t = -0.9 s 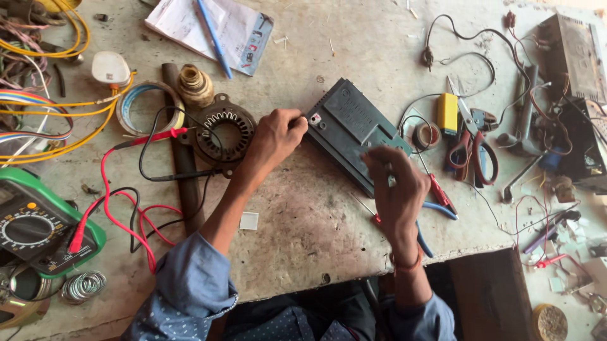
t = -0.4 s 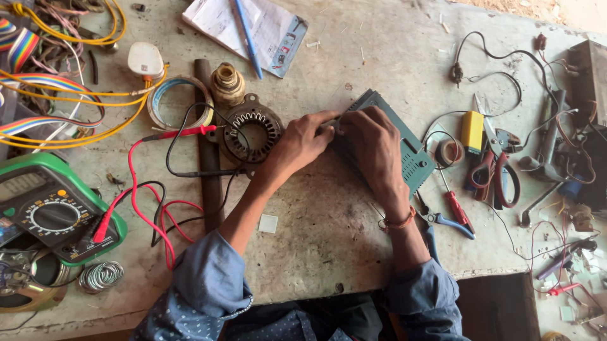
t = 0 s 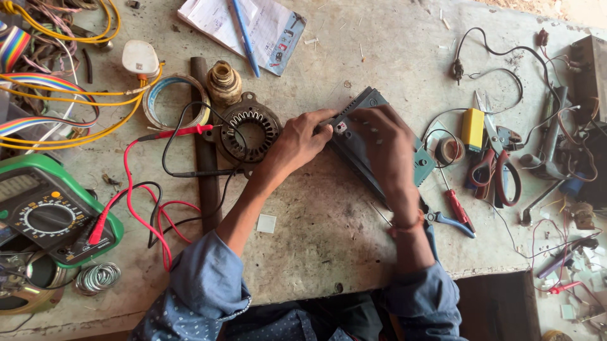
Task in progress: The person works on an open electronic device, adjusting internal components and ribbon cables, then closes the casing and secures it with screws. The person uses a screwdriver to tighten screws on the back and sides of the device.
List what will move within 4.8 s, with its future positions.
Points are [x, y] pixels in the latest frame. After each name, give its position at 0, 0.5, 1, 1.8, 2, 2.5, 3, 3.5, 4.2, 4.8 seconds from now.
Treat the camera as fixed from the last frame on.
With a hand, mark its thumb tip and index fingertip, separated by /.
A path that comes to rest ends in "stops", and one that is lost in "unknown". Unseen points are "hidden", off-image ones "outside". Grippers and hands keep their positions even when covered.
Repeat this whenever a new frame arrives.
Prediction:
large red-handled screwdriver: [453, 200] [442, 199] [432, 197] [475, 174] [492, 165] [368, 116] [361, 112] [365, 109] hidden hidden
left hand: [329, 130]/[332, 113] [314, 122]/[313, 110] [305, 121]/[302, 113] [334, 130]/[322, 130] [331, 135]/[322, 135] [334, 138]/[325, 127] [334, 138]/[320, 116] stops
right hand: [354, 125]/[354, 113] [411, 199]/[420, 192] [415, 215]/[414, 207] [498, 206]/[500, 202] [497, 183]/[516, 169] [370, 115]/[373, 104] [363, 109]/[359, 97] [362, 92]/[380, 90] [357, 109]/[381, 115] [352, 103]/[369, 103]

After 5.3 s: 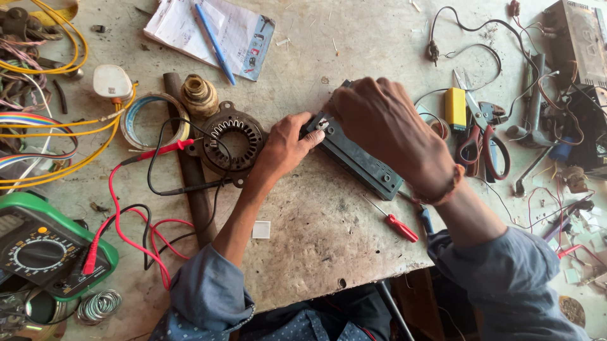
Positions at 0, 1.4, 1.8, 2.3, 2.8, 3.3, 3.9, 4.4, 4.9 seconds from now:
right hand: [338, 113]/[362, 125] [326, 107]/[356, 123] [331, 101]/[334, 98] [331, 102]/[331, 99] [330, 100]/[333, 97] [325, 98]/[344, 102] [331, 100]/[352, 108] [329, 97]/[354, 112] [332, 97]/[362, 115]

